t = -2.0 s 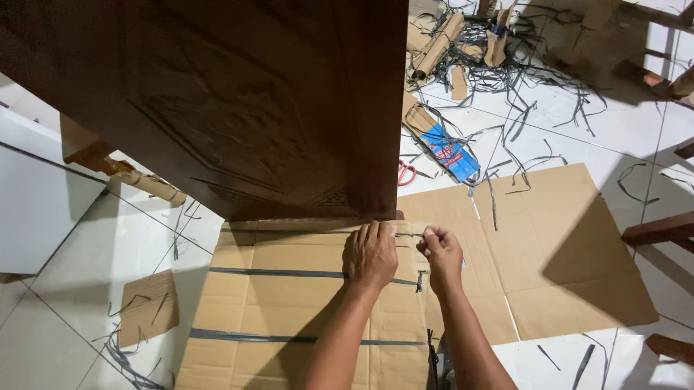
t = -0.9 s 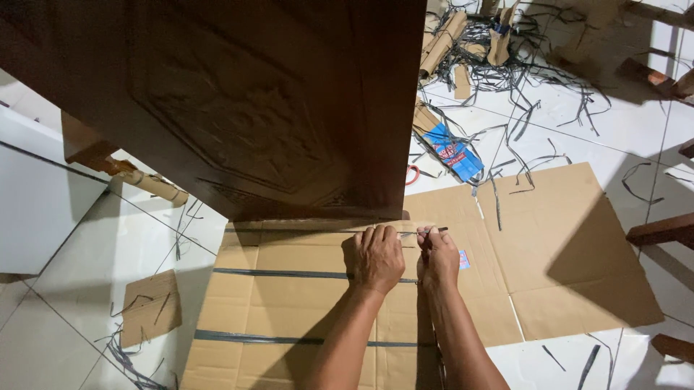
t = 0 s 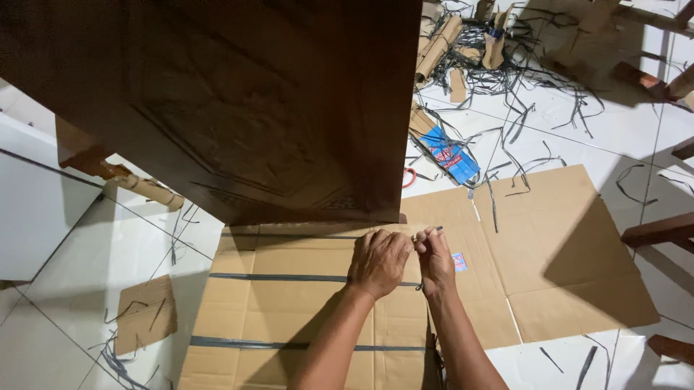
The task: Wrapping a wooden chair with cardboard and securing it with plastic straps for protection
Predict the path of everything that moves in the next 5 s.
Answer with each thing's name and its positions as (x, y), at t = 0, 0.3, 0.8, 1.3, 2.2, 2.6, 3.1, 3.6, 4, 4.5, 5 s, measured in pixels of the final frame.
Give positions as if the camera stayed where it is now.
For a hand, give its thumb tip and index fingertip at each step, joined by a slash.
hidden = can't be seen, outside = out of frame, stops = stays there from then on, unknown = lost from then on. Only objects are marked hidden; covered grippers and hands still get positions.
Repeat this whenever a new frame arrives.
left hand: (411, 246)/(403, 250) (409, 243)/(402, 250) (407, 244)/(398, 251) (408, 243)/(399, 251) (409, 244)/(401, 249) (409, 243)/(401, 248) (409, 243)/(402, 248) (412, 249)/(402, 252) (410, 252)/(406, 231) (406, 245)/(400, 249) (409, 246)/(408, 240)
right hand: (432, 228)/(429, 232) (430, 229)/(426, 231) (431, 230)/(427, 231) (426, 239)/(419, 234) (421, 240)/(418, 250) (418, 242)/(415, 248) stops

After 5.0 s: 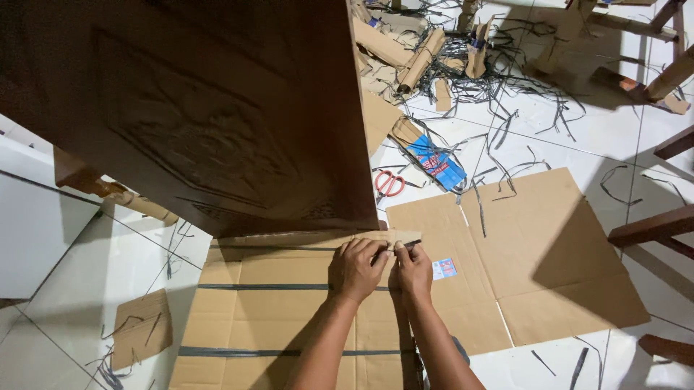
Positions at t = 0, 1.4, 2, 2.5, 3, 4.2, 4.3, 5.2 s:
right hand: (400, 244)/(397, 251) (396, 256)/(391, 249) (391, 256)/(388, 249) (398, 241)/(395, 239) (397, 242)/(395, 241) (391, 250)/(390, 243) stops

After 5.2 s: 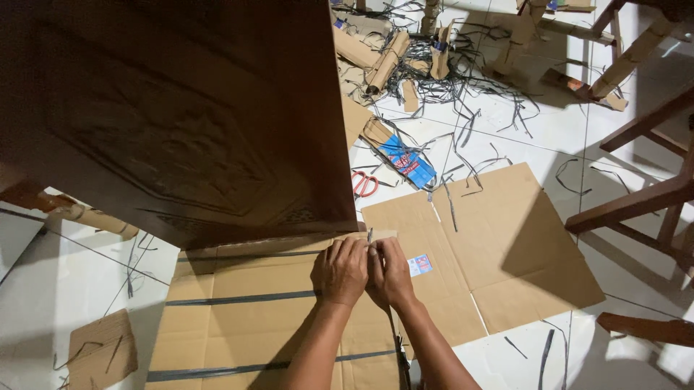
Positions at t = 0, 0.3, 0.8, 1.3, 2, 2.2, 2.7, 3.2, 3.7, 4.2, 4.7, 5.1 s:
left hand: (365, 249)/(365, 246) (364, 249)/(365, 247) (363, 248)/(364, 249) (368, 251)/(367, 251) (366, 251)/(363, 254) (363, 251)/(362, 256) (364, 257)/(361, 255) (370, 251)/(364, 255) (367, 250)/(362, 255) (369, 251)/(363, 255) (370, 249)/(365, 253) (380, 304)/(365, 270)
right hand: (371, 249)/(372, 253) (376, 243)/(372, 250) (374, 244)/(370, 248) (377, 242)/(373, 246) (380, 243)/(374, 249) (379, 242)/(375, 245) (384, 240)/(383, 240) (383, 240)/(383, 241) (377, 242)/(374, 245) (380, 240)/(379, 243) (387, 247)/(387, 250) (391, 295)/(394, 282)

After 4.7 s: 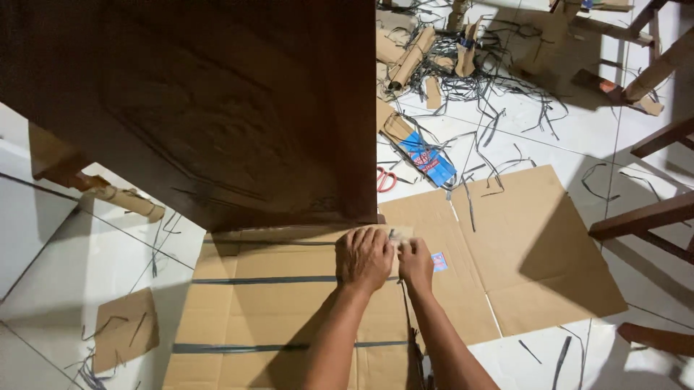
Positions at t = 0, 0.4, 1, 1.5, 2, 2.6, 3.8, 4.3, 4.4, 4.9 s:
carved wooden chair with cardboard-wrapped seat: (293, 258) (293, 258) (299, 261) (299, 263) (298, 253) (230, 254) (154, 277) (160, 274) stops
long black plastic strap: (312, 243) (169, 254) stops
left hand: (389, 242)/(384, 245) (398, 296)/(384, 262) outside outside outside outside outside outside outside outside
right hand: (404, 242)/(404, 245) (409, 288)/(411, 276) outside/(431, 374) outside outside (369, 354)/(376, 348) (311, 339)/(326, 351) (320, 328)/(328, 324) (320, 328)/(326, 331) (337, 365)/(349, 365)

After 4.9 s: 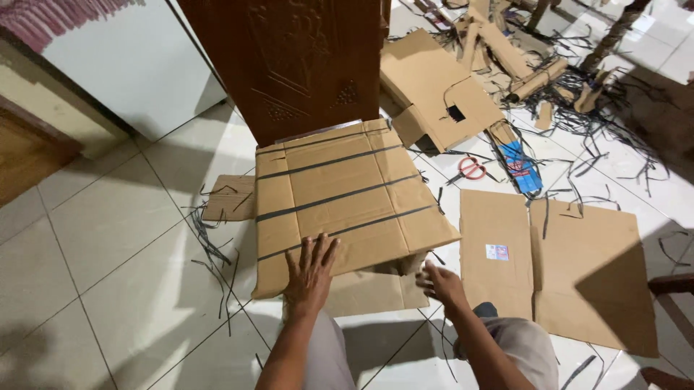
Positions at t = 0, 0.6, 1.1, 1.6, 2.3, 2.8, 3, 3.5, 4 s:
short black strap offcut: (437, 258) (455, 363) (460, 386) (459, 358) (449, 341) (467, 338) (456, 341) (455, 317) (455, 324)
left hand: (327, 275)/(336, 242) (363, 278)/(356, 253) (375, 295)/(368, 286) (391, 304)/(387, 292) (405, 302)/(399, 289) (384, 296)/(381, 288) (376, 295)/(371, 288) (387, 286)/(383, 284) (382, 296)/(377, 292)
right hand: (424, 257)/(424, 269) (466, 337)/(456, 341) (465, 345)/(454, 352) (451, 356)/(440, 357) (447, 349)/(441, 363) (442, 350)/(436, 368) (446, 358)/(443, 372) (438, 318)/(430, 325) (421, 342)/(415, 348)

